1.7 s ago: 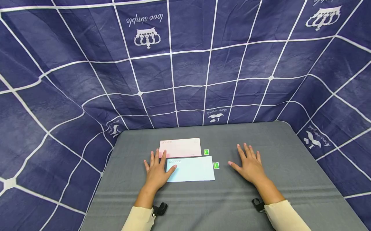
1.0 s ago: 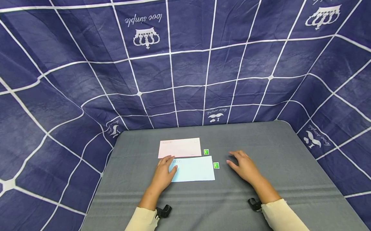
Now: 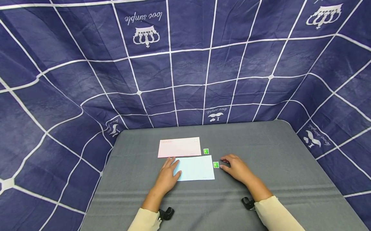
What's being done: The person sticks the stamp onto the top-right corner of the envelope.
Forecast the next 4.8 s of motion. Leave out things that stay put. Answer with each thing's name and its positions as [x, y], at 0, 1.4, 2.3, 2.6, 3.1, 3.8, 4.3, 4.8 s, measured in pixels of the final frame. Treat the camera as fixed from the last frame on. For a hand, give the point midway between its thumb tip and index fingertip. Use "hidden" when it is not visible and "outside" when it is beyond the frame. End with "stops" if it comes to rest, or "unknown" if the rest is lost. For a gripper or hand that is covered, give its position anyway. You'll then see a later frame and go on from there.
green postage stamp: [216, 165] [216, 165] [216, 165] [216, 165] [216, 163] [210, 160] [208, 159] [207, 158]
right hand: [220, 165] [217, 166] [219, 165] [219, 165] [219, 163] [213, 160] [210, 159] [209, 159]

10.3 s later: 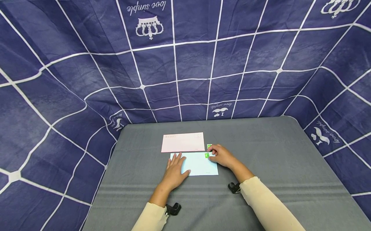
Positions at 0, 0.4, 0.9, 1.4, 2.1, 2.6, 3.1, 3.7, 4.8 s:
right hand: [207, 157] [207, 157] [207, 157] [207, 156] [209, 151] [211, 149] stops

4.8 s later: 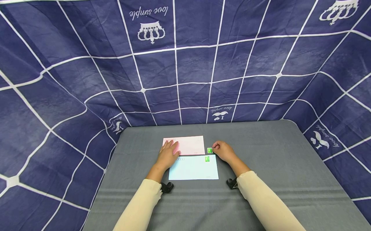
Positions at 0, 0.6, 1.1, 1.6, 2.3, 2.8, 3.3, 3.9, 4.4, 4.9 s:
green postage stamp: [210, 151] [210, 151] [210, 150] [209, 148] [206, 146] [202, 144] [200, 143] [198, 141] stops
right hand: [212, 150] [212, 150] [212, 149] [211, 147] [207, 144] [203, 143] [201, 142] [200, 140] stops

